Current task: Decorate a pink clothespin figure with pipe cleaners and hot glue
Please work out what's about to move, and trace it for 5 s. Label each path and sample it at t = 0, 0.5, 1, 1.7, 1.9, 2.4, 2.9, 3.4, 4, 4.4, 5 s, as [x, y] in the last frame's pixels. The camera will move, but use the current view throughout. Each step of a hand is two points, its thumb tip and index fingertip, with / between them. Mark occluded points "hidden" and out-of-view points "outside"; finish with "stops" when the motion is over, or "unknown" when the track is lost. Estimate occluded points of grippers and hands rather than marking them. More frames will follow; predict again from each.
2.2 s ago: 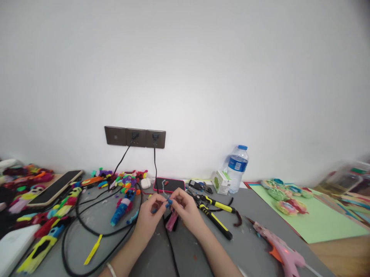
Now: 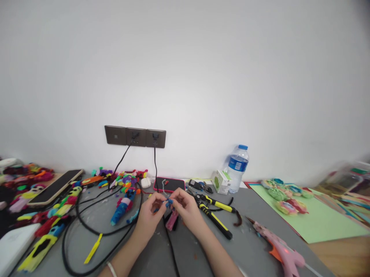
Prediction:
small white craft piece: [168, 201] [168, 200] [167, 200] [166, 199] [165, 200] [159, 191] [159, 193] [159, 193] [161, 200] [174, 226] [174, 226]
left hand: [168, 202]/[167, 203] [168, 201]/[167, 198] [167, 201]/[166, 199] [166, 201]/[166, 198] [166, 201]/[165, 198] [160, 194]/[157, 191] [159, 194]/[157, 191] [160, 193]/[157, 190] [161, 195]/[160, 195] [178, 226]/[175, 223] [178, 226]/[174, 223]
right hand: [169, 198]/[170, 202] [170, 195]/[171, 198] [170, 196]/[170, 197] [170, 197]/[170, 197] [170, 198]/[169, 197] [180, 195]/[174, 191] [178, 196]/[173, 195] [167, 223]/[165, 220] [171, 211]/[170, 212] [173, 207]/[172, 211] [173, 205]/[171, 208]

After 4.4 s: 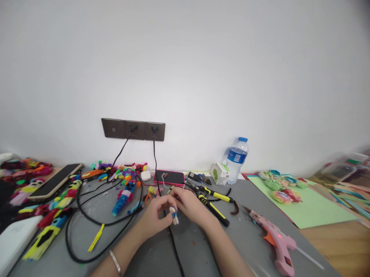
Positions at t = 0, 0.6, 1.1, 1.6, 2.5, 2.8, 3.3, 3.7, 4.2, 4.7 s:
left hand: [178, 216]/[175, 213] [177, 215]/[174, 213] [174, 220]/[175, 219] [179, 217]/[173, 215] [167, 196]/[161, 202] [169, 203]/[166, 208] [170, 201]/[168, 209] [170, 200]/[170, 208] [170, 200]/[165, 209] [170, 201]/[165, 210]
right hand: [172, 198]/[171, 202] [172, 196]/[171, 199] [175, 202]/[169, 204] [173, 202]/[168, 204] [173, 190]/[172, 193] [170, 195]/[171, 199] [172, 191]/[174, 197] [174, 191]/[175, 196] [178, 183]/[174, 191] [171, 194]/[173, 200]

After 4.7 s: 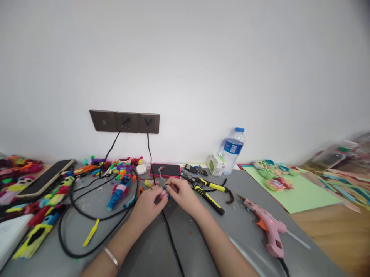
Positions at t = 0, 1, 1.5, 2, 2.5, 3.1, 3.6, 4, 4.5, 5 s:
pink clothespin figure: [165, 192] [166, 190] [166, 192] [164, 192] [165, 186] [127, 165] [127, 177] [131, 180] [137, 184] [137, 184]
left hand: [165, 194]/[161, 202] [166, 194]/[162, 203] [164, 190]/[162, 201] [163, 190]/[162, 200] [156, 183]/[155, 193] [118, 169]/[116, 182] [111, 167]/[113, 173] [138, 174]/[140, 179] [159, 184]/[164, 182] [167, 190]/[163, 176]
right hand: [167, 187]/[169, 193] [168, 185]/[172, 190] [168, 185]/[162, 188] [170, 191]/[158, 192] [192, 169]/[189, 162] [181, 178]/[175, 172] [190, 172]/[184, 168] [190, 172]/[184, 167] [183, 173]/[179, 169] [177, 178]/[170, 174]

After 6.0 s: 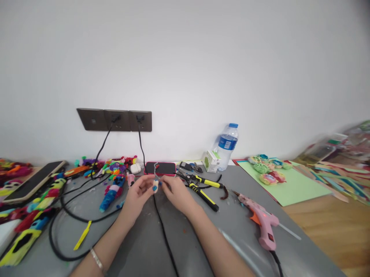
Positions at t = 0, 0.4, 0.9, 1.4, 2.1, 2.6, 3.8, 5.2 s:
small white craft piece: [156, 184] [158, 189] [164, 201] [166, 204] stops
pale yellow pipe cleaner: hidden hidden hidden hidden [173, 163] [168, 164] [151, 168] [159, 165]
left hand: [156, 186]/[155, 178] [160, 190]/[159, 183] [163, 202]/[165, 202] [163, 206]/[168, 205] [163, 205]/[168, 204] [164, 205]/[168, 205] stops
right hand: [164, 183]/[159, 186] [191, 172]/[185, 163] [190, 170]/[185, 160] [188, 161]/[183, 164] [185, 163]/[182, 163] [183, 157]/[182, 159] [180, 161]/[177, 162] [189, 176]/[185, 177]

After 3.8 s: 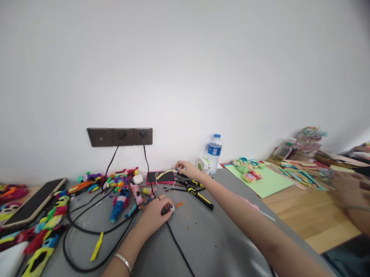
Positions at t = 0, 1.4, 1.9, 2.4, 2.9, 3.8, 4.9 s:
small white craft piece: [172, 208] [172, 209] [171, 207] [160, 195] hidden hidden hidden
blue pipe cleaner: hidden hidden [188, 169] [194, 175] [178, 198] [158, 183] [164, 181]
left hand: [170, 211]/[173, 210] [170, 211]/[173, 211] [170, 210]/[173, 210] [167, 195]/[165, 194] [164, 190]/[163, 191] [150, 184]/[149, 189] [159, 192]/[159, 189]
right hand: [178, 169]/[176, 170] [187, 182]/[184, 183] [197, 171]/[196, 173] [209, 175]/[212, 181] [197, 209]/[199, 208] [165, 194]/[155, 189] [172, 173]/[172, 168]

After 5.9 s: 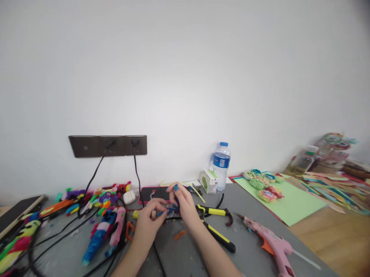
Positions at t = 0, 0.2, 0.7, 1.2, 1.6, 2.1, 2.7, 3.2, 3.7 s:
small white craft piece: [154, 214] [151, 217] [152, 209] [149, 207] [140, 210] [143, 210] [144, 210] [145, 211] [147, 211]
blue pipe cleaner: [172, 206] [163, 208] [157, 199] [159, 197] [161, 203] [156, 205] [158, 206] stops
left hand: [168, 210]/[163, 213] [166, 212]/[166, 210] [165, 203]/[164, 204] [160, 201]/[160, 201] [154, 201]/[151, 200] [158, 201]/[155, 205] [159, 201]/[155, 208] [159, 203]/[158, 203] [159, 205]/[159, 202]
right hand: [174, 187]/[170, 195] [163, 195]/[155, 197] [159, 192]/[150, 189] [160, 188]/[156, 185] [166, 181]/[165, 182] [153, 196]/[151, 197] [153, 194]/[151, 196] [153, 199]/[153, 200] [156, 193]/[155, 194]

